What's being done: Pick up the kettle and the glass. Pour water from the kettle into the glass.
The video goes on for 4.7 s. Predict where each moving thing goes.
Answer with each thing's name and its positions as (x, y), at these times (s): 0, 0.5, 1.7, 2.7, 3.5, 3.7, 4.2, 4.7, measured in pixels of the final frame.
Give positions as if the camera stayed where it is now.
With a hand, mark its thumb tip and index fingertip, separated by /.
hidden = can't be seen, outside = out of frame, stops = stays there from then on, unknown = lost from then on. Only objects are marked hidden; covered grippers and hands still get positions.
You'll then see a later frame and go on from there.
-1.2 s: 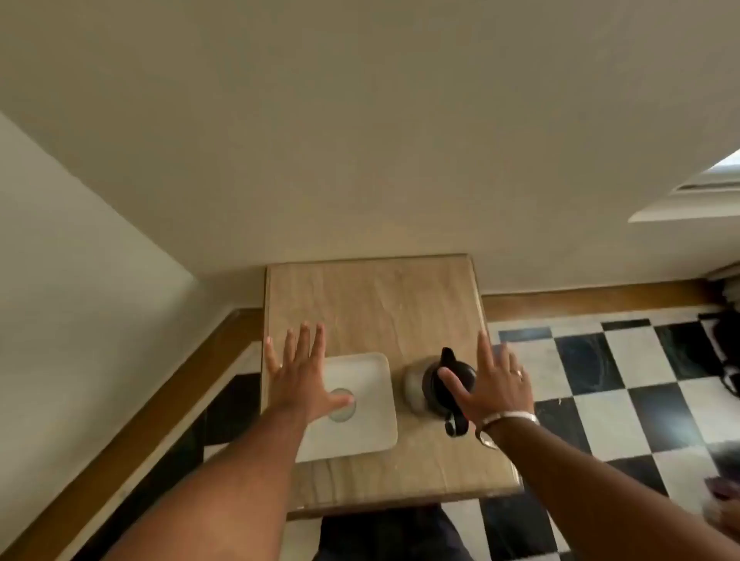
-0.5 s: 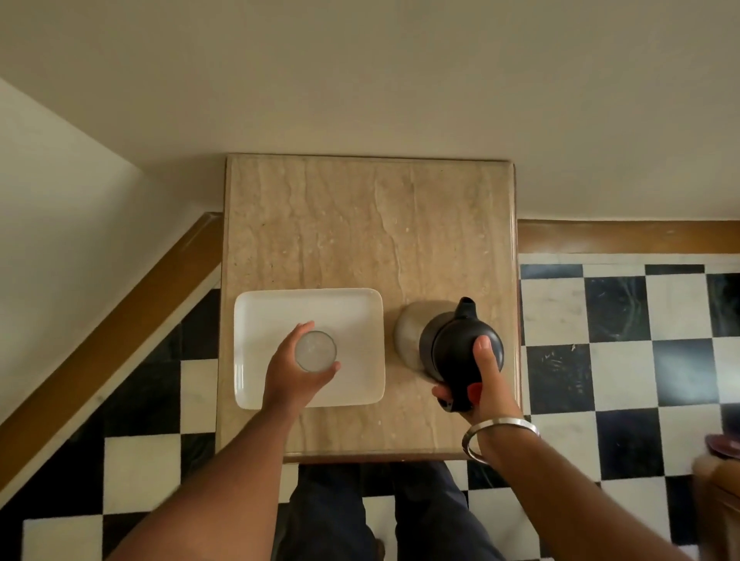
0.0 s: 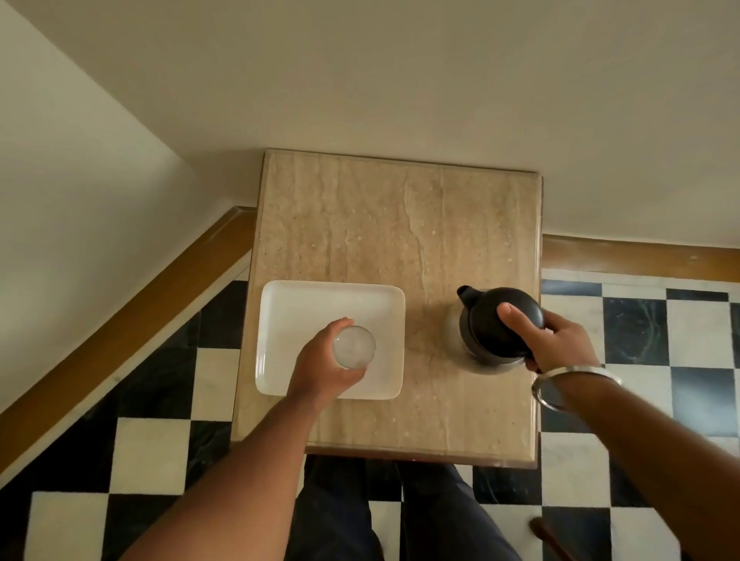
steel kettle with black lid: (493, 330) (549, 404) hidden hidden hidden hidden hidden hidden
small clear drinking glass: (354, 348) (374, 357) hidden hidden hidden hidden hidden hidden
left hand: (371, 366)/(350, 320) (400, 384)/(369, 323) (447, 322)/(355, 80) unknown
right hand: (503, 311)/(508, 314) (528, 367)/(515, 338) unknown

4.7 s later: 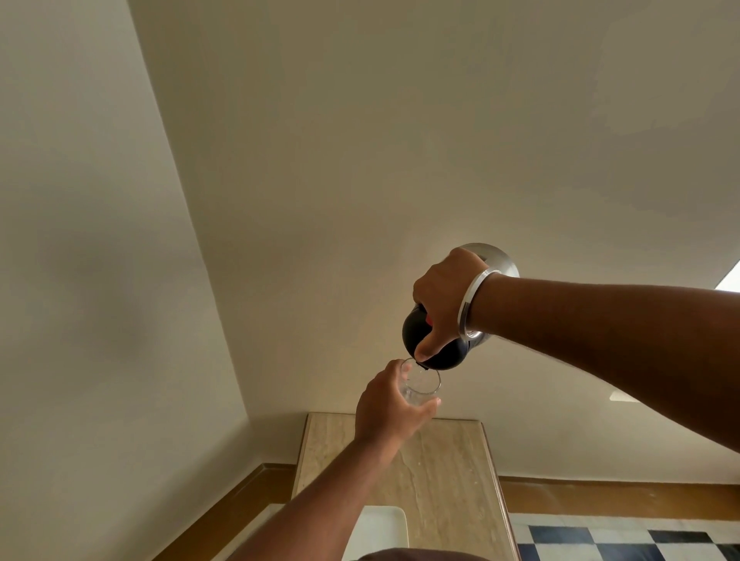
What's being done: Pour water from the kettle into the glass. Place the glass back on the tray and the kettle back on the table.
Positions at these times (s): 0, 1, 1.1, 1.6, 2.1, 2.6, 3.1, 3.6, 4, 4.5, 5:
steel kettle with black lid: (459, 308) (449, 297) (448, 295) (452, 302) (471, 374) (445, 462) (456, 512) (458, 524) (447, 527) (445, 537) (445, 536)
small clear drinking glass: (419, 383) (414, 380) (414, 380) (410, 380) (397, 391) (380, 444) (371, 495) (373, 538) (366, 546) stops
left hand: (443, 398)/(413, 363) (441, 394)/(406, 359) (442, 394)/(406, 359) (439, 393)/(402, 360) (425, 405)/(393, 375) (403, 461)/(380, 425) (393, 514)/(371, 475) (392, 556)/(373, 516) outside/(366, 526) (383, 560)/(364, 520) outside/(345, 519)
right hand: (412, 355)/(441, 308) (406, 355)/(429, 304) (406, 354)/(429, 303) (405, 349)/(436, 304) (419, 338)/(461, 345) (437, 396)/(462, 435) (474, 469)/(473, 503) (482, 507)/(476, 529) (470, 518)/(467, 534) (464, 517)/(468, 552) (457, 505)/(467, 554)

